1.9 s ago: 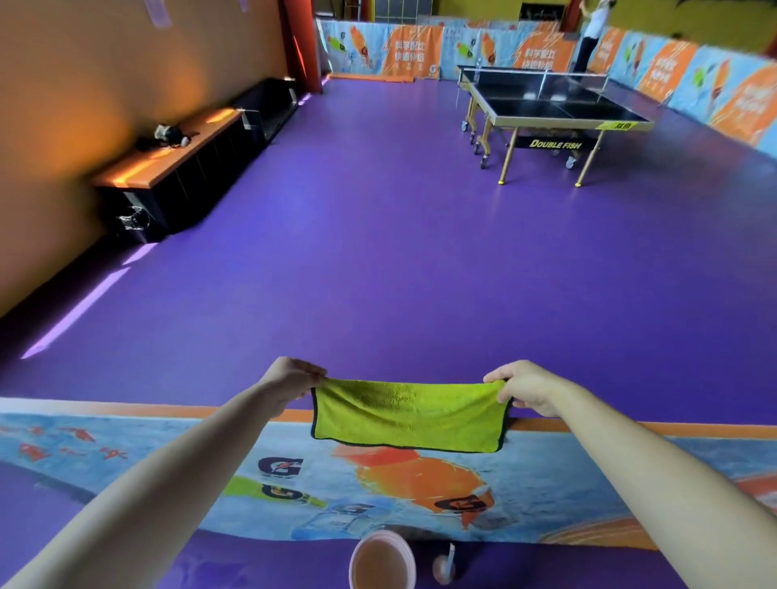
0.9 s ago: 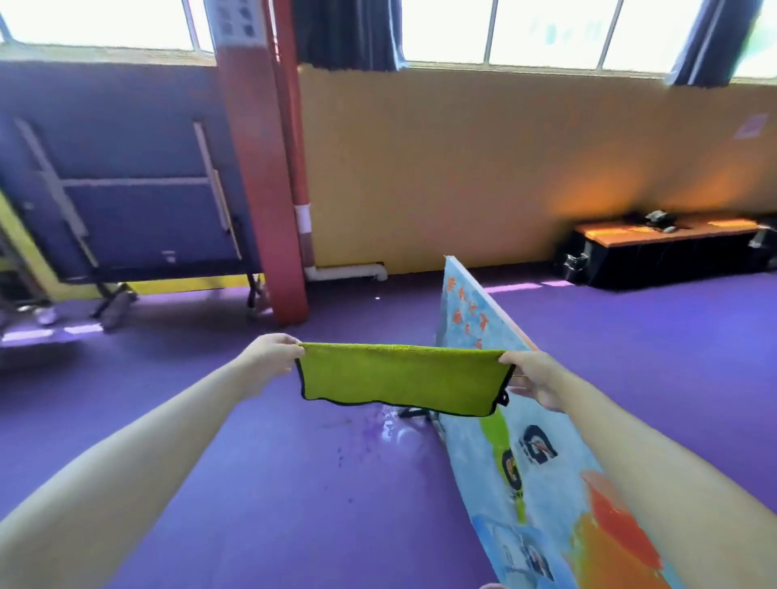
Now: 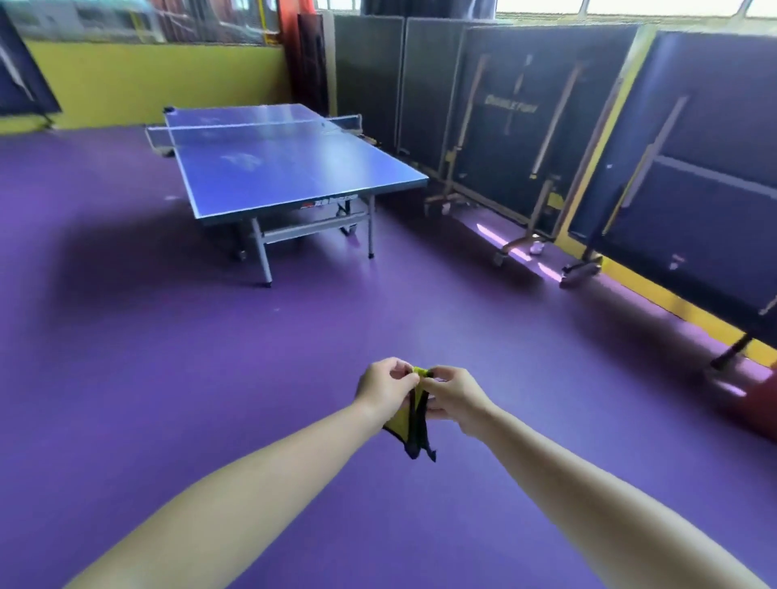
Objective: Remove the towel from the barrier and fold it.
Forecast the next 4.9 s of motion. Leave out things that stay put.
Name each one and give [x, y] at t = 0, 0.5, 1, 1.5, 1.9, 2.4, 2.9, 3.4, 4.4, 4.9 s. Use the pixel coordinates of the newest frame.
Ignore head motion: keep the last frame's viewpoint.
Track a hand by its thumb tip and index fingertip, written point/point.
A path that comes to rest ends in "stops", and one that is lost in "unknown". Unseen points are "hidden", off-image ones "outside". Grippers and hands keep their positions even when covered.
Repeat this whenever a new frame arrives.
yellow-green towel with black trim: [412, 413] [325, 312] [258, 273] [208, 230] [205, 187] [183, 176] [177, 169] [182, 153] [250, 163] [289, 161]
left hand: [415, 378]/[416, 377] [284, 305]/[304, 296] [237, 290]/[234, 285] [178, 228]/[176, 226] [177, 178]/[181, 176] [156, 163]/[161, 165] [157, 161]/[162, 165] [166, 143]/[170, 147] [251, 156]/[252, 160] [290, 152]/[290, 157]
right hand: [417, 381]/[413, 386] [327, 289]/[332, 293] [260, 249]/[249, 250] [235, 215]/[229, 214] [228, 176]/[222, 176] [206, 167]/[201, 168] [200, 163]/[195, 163] [204, 150]/[200, 152] [257, 163]/[256, 164] [295, 162]/[295, 162]

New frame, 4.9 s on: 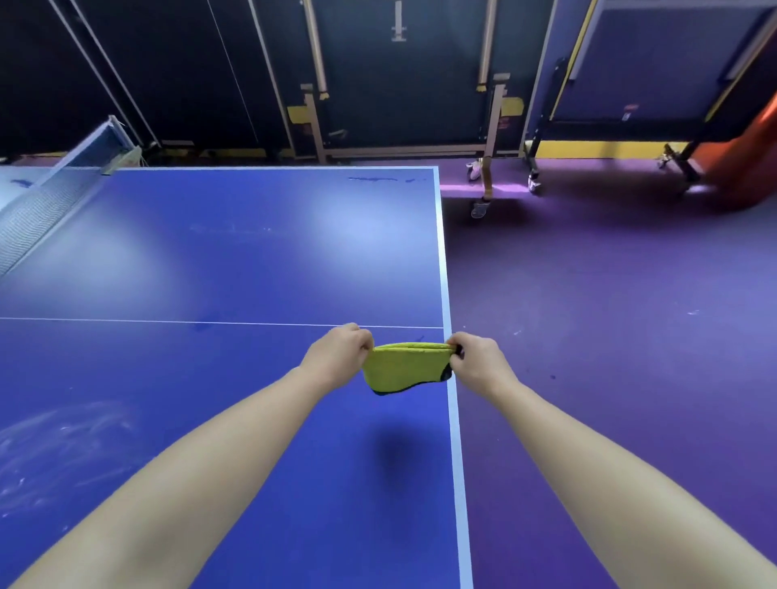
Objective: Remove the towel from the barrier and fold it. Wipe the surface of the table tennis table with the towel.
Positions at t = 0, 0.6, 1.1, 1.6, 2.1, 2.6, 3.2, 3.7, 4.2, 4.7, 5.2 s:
yellow-green towel with black trim: [408, 367] [407, 361] [410, 358] [411, 352] [362, 351] [355, 352] [240, 356] [232, 355] [221, 353] [143, 347] [89, 346]
left hand: [359, 342]/[368, 350] [344, 391]/[340, 376] [338, 394]/[335, 371] [338, 394]/[337, 373] [282, 380]/[280, 360] [279, 377]/[281, 357] [153, 357]/[156, 338] [149, 363]/[149, 342] [103, 359]/[120, 347] [9, 362]/[24, 350] outside
right hand: [463, 357]/[449, 356] [412, 367]/[422, 353] [392, 357]/[408, 335] [393, 350]/[409, 330] [338, 349]/[358, 330] [325, 343]/[343, 325] [212, 346]/[235, 328] [203, 346]/[227, 328] [196, 344]/[218, 326] [117, 339]/[143, 321] [61, 337]/[90, 320]

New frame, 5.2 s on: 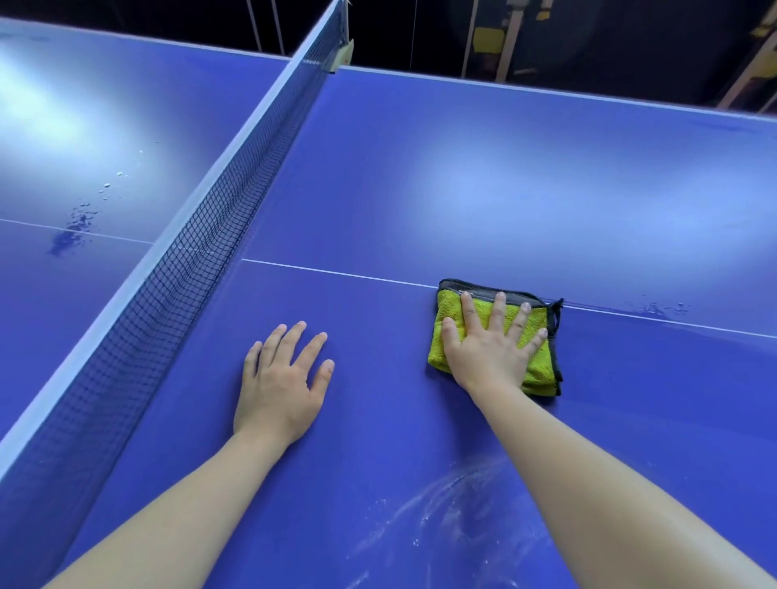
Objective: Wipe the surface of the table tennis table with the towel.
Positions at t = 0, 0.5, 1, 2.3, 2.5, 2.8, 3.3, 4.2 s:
yellow-green towel with black trim: [495, 339] [494, 339] [354, 319] [225, 372] [226, 377] [260, 384] [409, 399] [650, 444]
left hand: [324, 363]/[316, 337] [321, 365]/[316, 341] [210, 257]/[222, 223] [97, 285]/[118, 261] [129, 301]/[149, 270] [194, 341]/[209, 304] [341, 400]/[343, 366] [585, 453]/[553, 413]
right hand: [448, 318]/[469, 292] [446, 318]/[468, 294] [308, 297]/[339, 273] [167, 368]/[207, 331] [172, 375]/[212, 339] [219, 381]/[253, 346] [373, 396]/[394, 359] [617, 437]/[618, 395]

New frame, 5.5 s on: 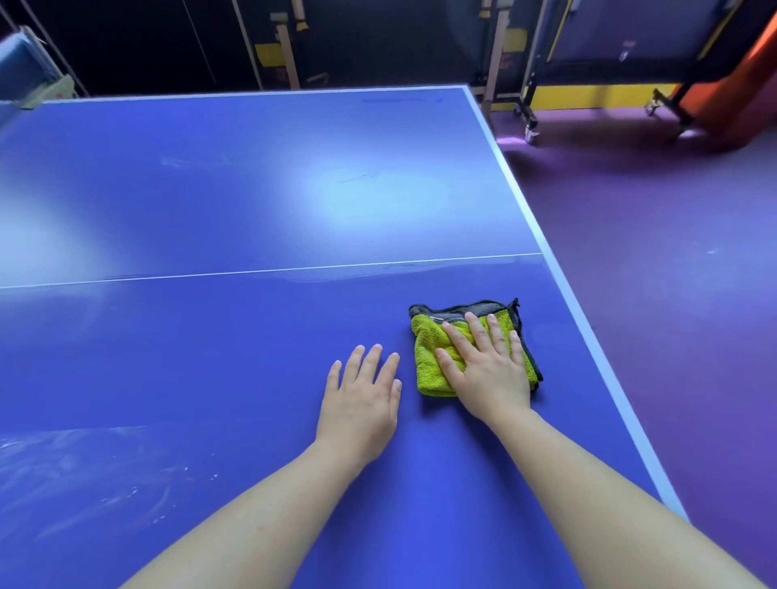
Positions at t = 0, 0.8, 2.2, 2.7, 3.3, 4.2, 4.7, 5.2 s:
yellow-green towel with black trim: [474, 350] [584, 384] [100, 459] [82, 462] outside outside outside outside
left hand: [392, 383]/[387, 365] [454, 421]/[446, 401] outside outside outside outside outside outside
right hand: [441, 351]/[449, 320] [554, 387]/[553, 354] [51, 463]/[92, 417] [32, 465]/[76, 419] outside outside outside outside

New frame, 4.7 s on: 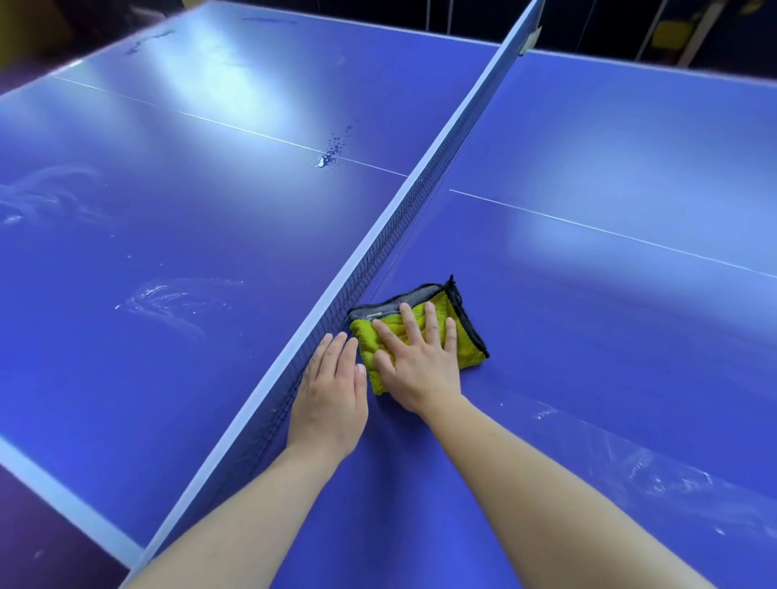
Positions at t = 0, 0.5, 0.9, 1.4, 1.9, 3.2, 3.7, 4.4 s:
yellow-green towel with black trim: [416, 336] [423, 376] [514, 413] [705, 501] outside outside outside outside
left hand: [359, 365]/[348, 341] [359, 387]/[352, 362] [429, 436]/[419, 408] [594, 517]/[564, 471] outside/[772, 562] outside outside outside
right hand: [379, 347]/[379, 315] [383, 380]/[394, 351] [471, 415]/[481, 382] [662, 500]/[652, 452] outside outside outside outside

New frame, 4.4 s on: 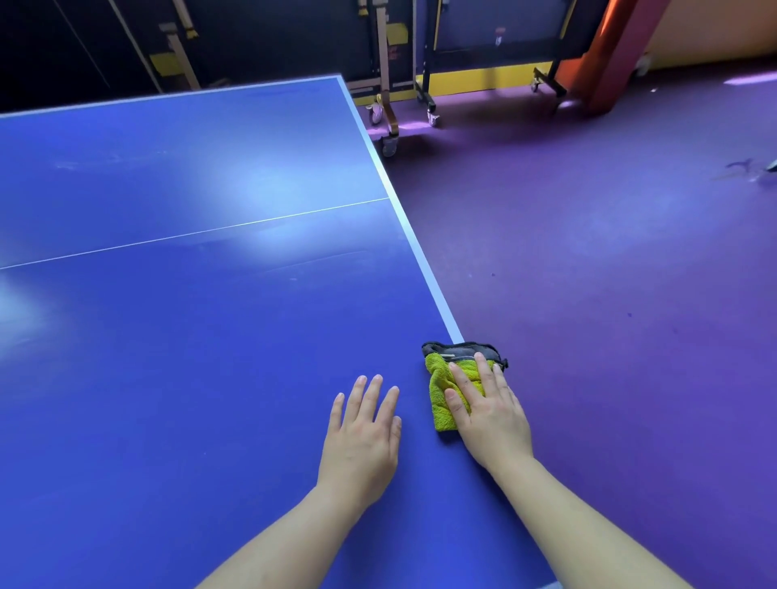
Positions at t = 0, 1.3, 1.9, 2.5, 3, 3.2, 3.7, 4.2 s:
yellow-green towel with black trim: [467, 386] [210, 481] [141, 497] [39, 538] outside outside outside outside
left hand: [391, 421]/[387, 398] [79, 558]/[101, 514] [2, 581]/[32, 537] outside outside outside outside outside
right hand: [452, 391]/[455, 362] [152, 495]/[191, 447] [79, 513]/[126, 455] outside/[30, 500] outside outside outside outside

